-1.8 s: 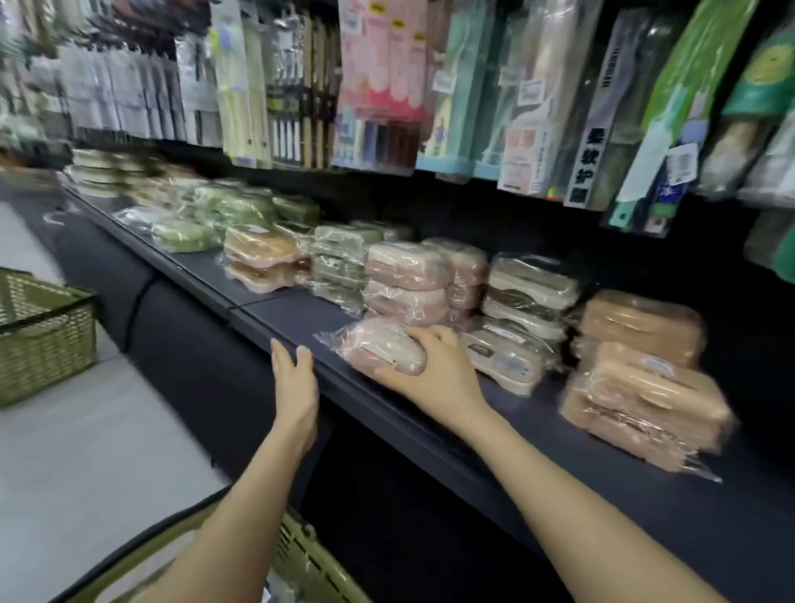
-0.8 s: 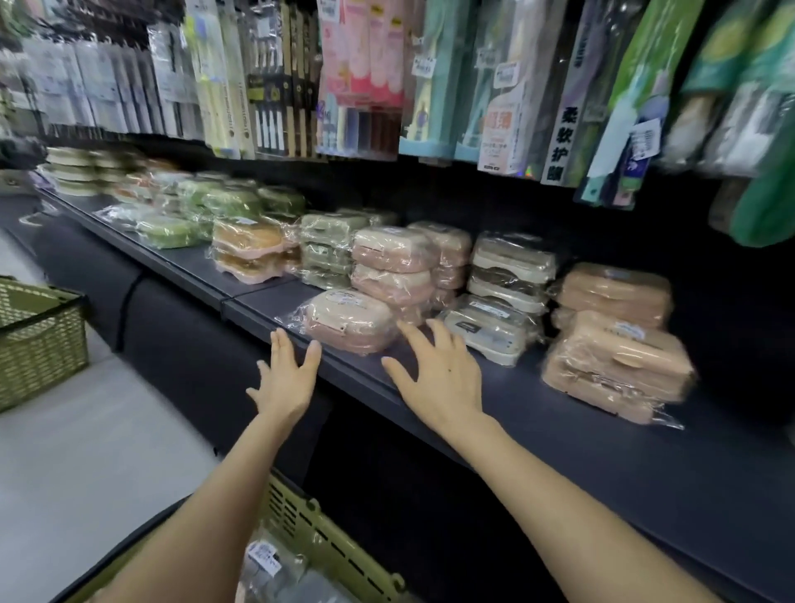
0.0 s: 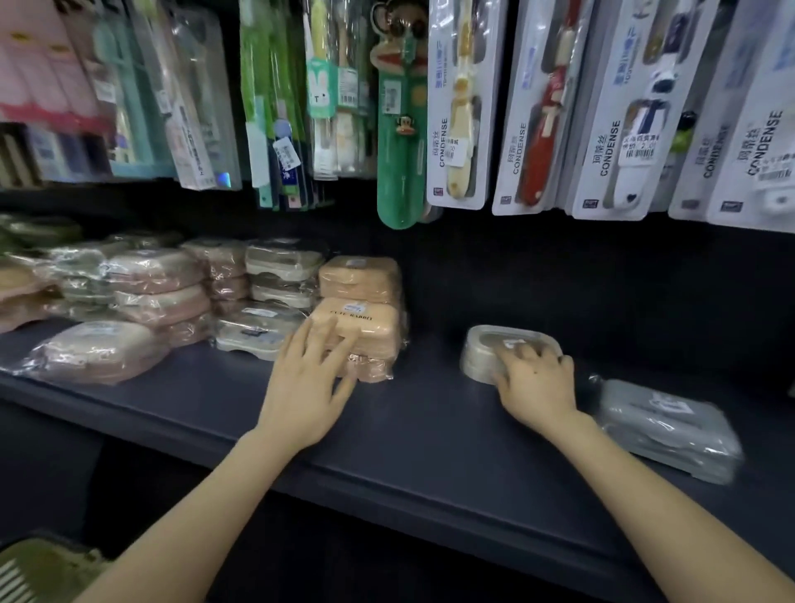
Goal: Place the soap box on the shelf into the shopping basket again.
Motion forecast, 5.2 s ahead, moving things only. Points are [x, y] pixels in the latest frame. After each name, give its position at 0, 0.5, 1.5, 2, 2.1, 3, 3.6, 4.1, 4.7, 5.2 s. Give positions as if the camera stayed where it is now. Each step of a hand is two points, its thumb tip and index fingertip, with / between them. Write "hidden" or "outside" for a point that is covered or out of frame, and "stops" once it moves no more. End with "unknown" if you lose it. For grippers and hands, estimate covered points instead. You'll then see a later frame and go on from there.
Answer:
white oval soap box: [507, 354] [456, 336] stops
gray wrapped soap box: [668, 429] [668, 429] [583, 383] [563, 359] [566, 359] hidden hidden [575, 361] stops
clear-lidded soap dish: hidden hidden hidden hidden hidden outside outside [281, 462] [325, 389] [224, 294]
peach soap box: hidden hidden hidden hidden hidden outside outside [69, 584] [210, 403] [214, 396]
left hand: [352, 371]/[350, 339] [360, 354]/[364, 320] [489, 422]/[472, 389] [490, 425]/[474, 390] [491, 422]/[472, 392] outside outside outside/[98, 486] [244, 414]/[238, 344] [151, 376]/[173, 365]
right hand: [496, 365]/[497, 338] [462, 370]/[449, 345] [588, 396]/[593, 356] [562, 377]/[575, 338] [570, 378]/[586, 340] outside outside [293, 482]/[317, 411] [333, 406]/[355, 359] [234, 306]/[259, 273]

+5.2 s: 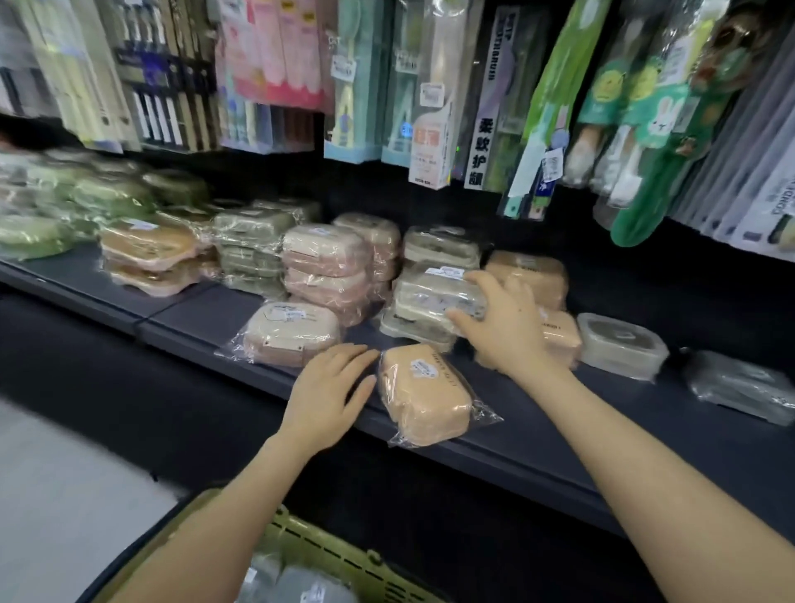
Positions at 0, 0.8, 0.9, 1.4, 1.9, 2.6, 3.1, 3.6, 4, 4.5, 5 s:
clear-lidded soap dish: [439, 296] [422, 297] stops
peach soap box: [424, 393] [412, 389] [413, 389] [495, 336] [524, 304] [534, 304] stops
white oval soap box: outside outside outside outside outside outside outside outside [393, 570] [638, 450] [690, 441]
clear-lidded soap dish: outside outside outside outside outside outside outside outside [587, 488] [707, 451] [758, 447]
left hand: [372, 370]/[370, 355] [367, 378]/[364, 353] [370, 377]/[366, 351] [325, 351]/[302, 326] [308, 353]/[302, 324] [292, 462]/[287, 444] outside outside outside/[409, 509] [656, 488]/[625, 395] [686, 466]/[656, 429]
right hand: [451, 309]/[466, 276] [375, 392]/[415, 354] [381, 401]/[417, 359] [483, 365]/[495, 316] [536, 328]/[516, 287] [422, 540]/[425, 495] outside outside [614, 529]/[615, 453] [719, 482]/[724, 432] [781, 478]/[778, 426]

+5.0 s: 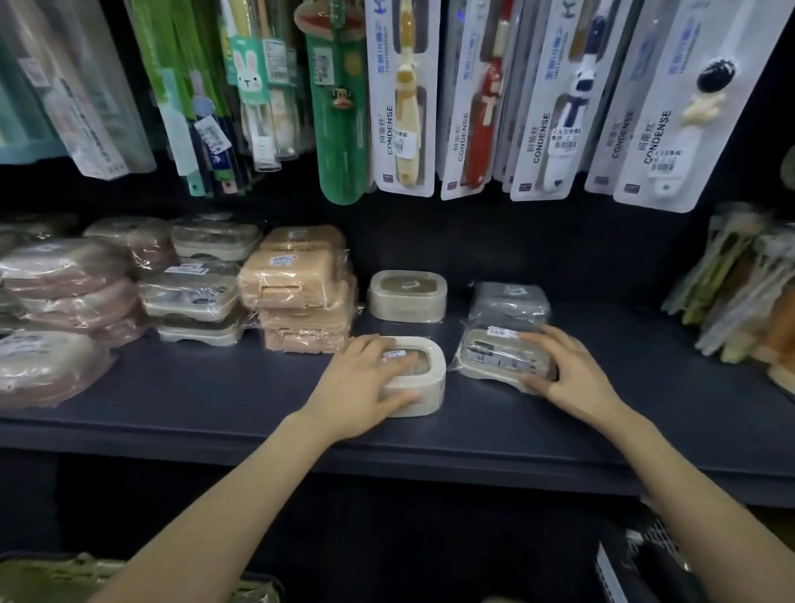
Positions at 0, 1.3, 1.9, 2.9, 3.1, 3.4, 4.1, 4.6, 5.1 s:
white oval soap box: [401, 374] [340, 363] [340, 363] [404, 365] [408, 356] [422, 288] [406, 270] stops
clear-lidded soap dish: [504, 357] [165, 268] [167, 260] [181, 258] stops
left hand: [416, 395]/[413, 366] [166, 384]/[182, 364] [173, 390]/[183, 365] [304, 394]/[301, 366] [304, 395]/[302, 366] [305, 395]/[303, 364] [306, 393]/[304, 365] outside outside/[167, 590]
right hand: [518, 378]/[515, 335] [160, 272]/[179, 238] [165, 280]/[195, 250] [417, 387]/[417, 350] [417, 375]/[418, 341] [424, 308]/[431, 281] [401, 288]/[417, 273] outside/[211, 594] outside

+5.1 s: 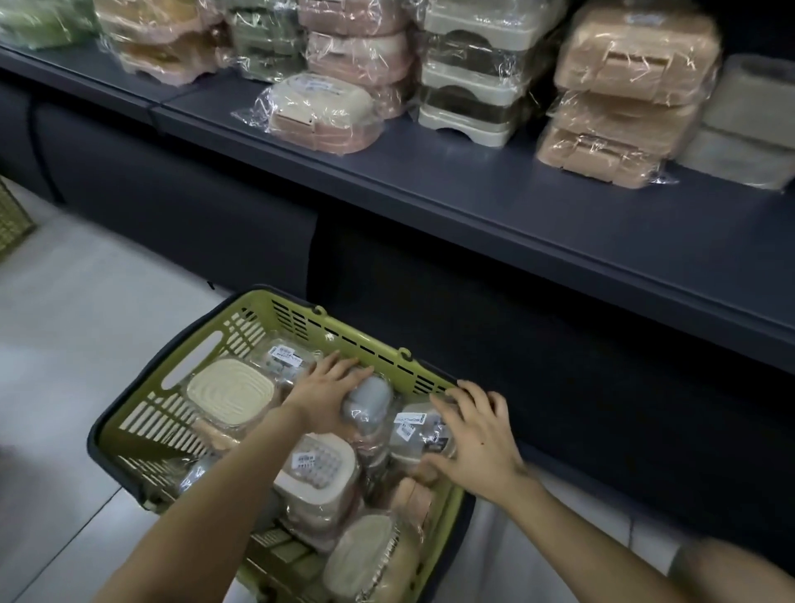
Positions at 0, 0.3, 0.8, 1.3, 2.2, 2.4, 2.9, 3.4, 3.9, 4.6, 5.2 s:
gray wrapped soap box: [363, 404] [360, 406] [364, 294] [504, 179] [440, 200] [438, 205] [369, 189] [670, 214] outside outside hidden
clear-lidded soap dish: [420, 431] [422, 433] [515, 358] [668, 106] [451, 129] [440, 130] [430, 130] stops
left hand: [365, 434]/[372, 363] [359, 432]/[362, 367] [381, 348]/[351, 249] [517, 207]/[515, 133] [451, 161]/[374, 150] [451, 165]/[386, 164] [378, 146]/[312, 127] [685, 116]/[571, 122] [793, 269]/[729, 241] outside/[737, 237] [280, 446]/[268, 420]
right hand: [419, 458]/[434, 404] [421, 451]/[433, 408] [560, 378]/[557, 316] [751, 91]/outside [472, 96]/[496, 73] [457, 95]/[479, 69] [428, 90]/[437, 58] [698, 261]/[730, 153] outside outside [392, 512]/[393, 446]

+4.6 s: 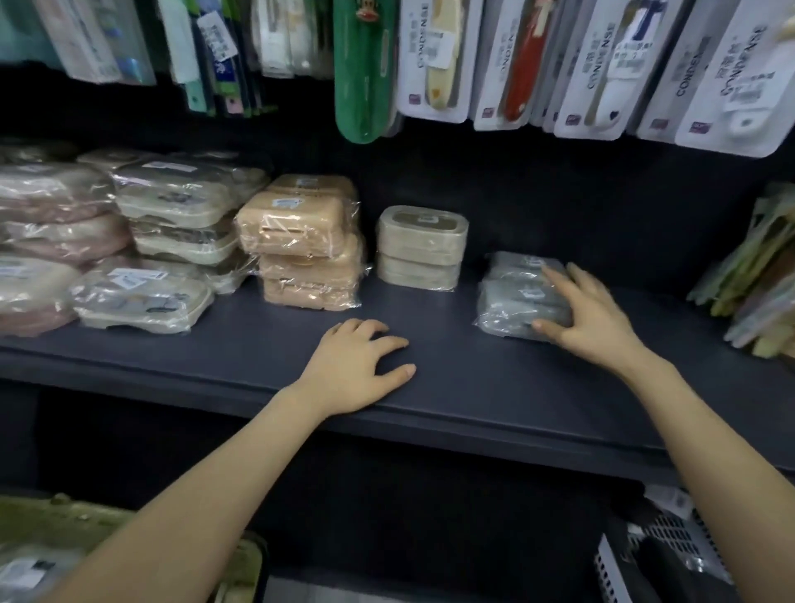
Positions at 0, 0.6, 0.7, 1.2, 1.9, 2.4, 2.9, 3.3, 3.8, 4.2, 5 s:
white oval soap box: outside outside outside outside outside outside [308, 372] [386, 364] [414, 362] [443, 345] [446, 338]
yellow soap box with cream lid: outside outside outside outside outside [201, 574] [503, 387] [552, 389] [662, 407] [663, 339] [584, 281]
left hand: [414, 366]/[409, 338] outside outside outside outside outside/[17, 513] [325, 422]/[307, 295] [412, 395]/[395, 317] [419, 393]/[403, 329] [445, 367]/[430, 320] [444, 359]/[430, 320]
right hand: [531, 323]/[539, 272] outside outside outside outside/[179, 571] outside/[236, 462] [539, 449]/[507, 320] [599, 429]/[550, 354] [707, 455]/[654, 378] [668, 356]/[660, 332] [598, 292]/[586, 272]

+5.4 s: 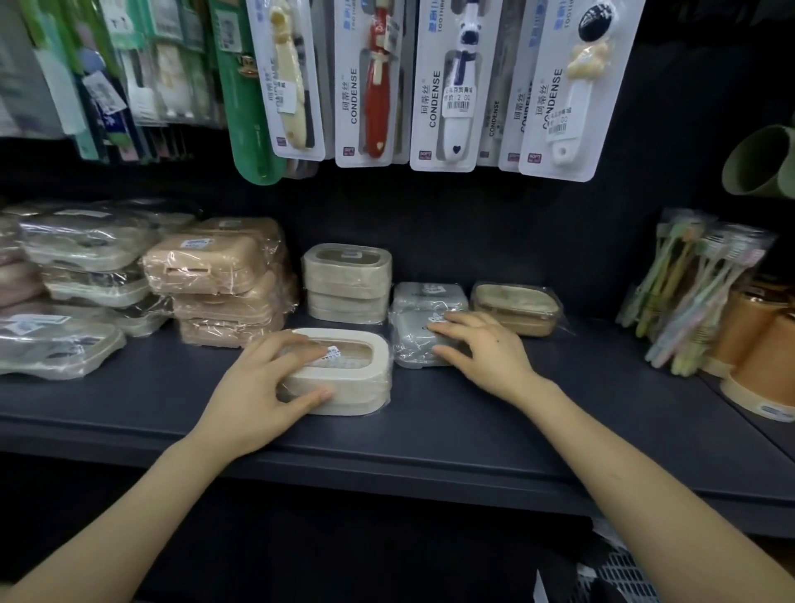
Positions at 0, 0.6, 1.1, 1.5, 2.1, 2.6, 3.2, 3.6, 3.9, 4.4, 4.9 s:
white oval soap box: [337, 369] [318, 373] [349, 275] [342, 242] stops
pink soap box with cartoon print: outside outside outside outside outside outside outside outside outside outside [295, 385]
left hand: [332, 388]/[332, 349] [291, 392]/[294, 350] [228, 386]/[233, 355] [229, 394]/[242, 358] [243, 391]/[241, 363] outside outside outside outside outside [113, 450]/[88, 390]
right hand: [433, 343]/[428, 320] [327, 413]/[324, 333] [346, 308]/[364, 265] [340, 263]/[351, 228] [344, 269]/[368, 231] outside outside outside outside outside [266, 435]/[299, 352]

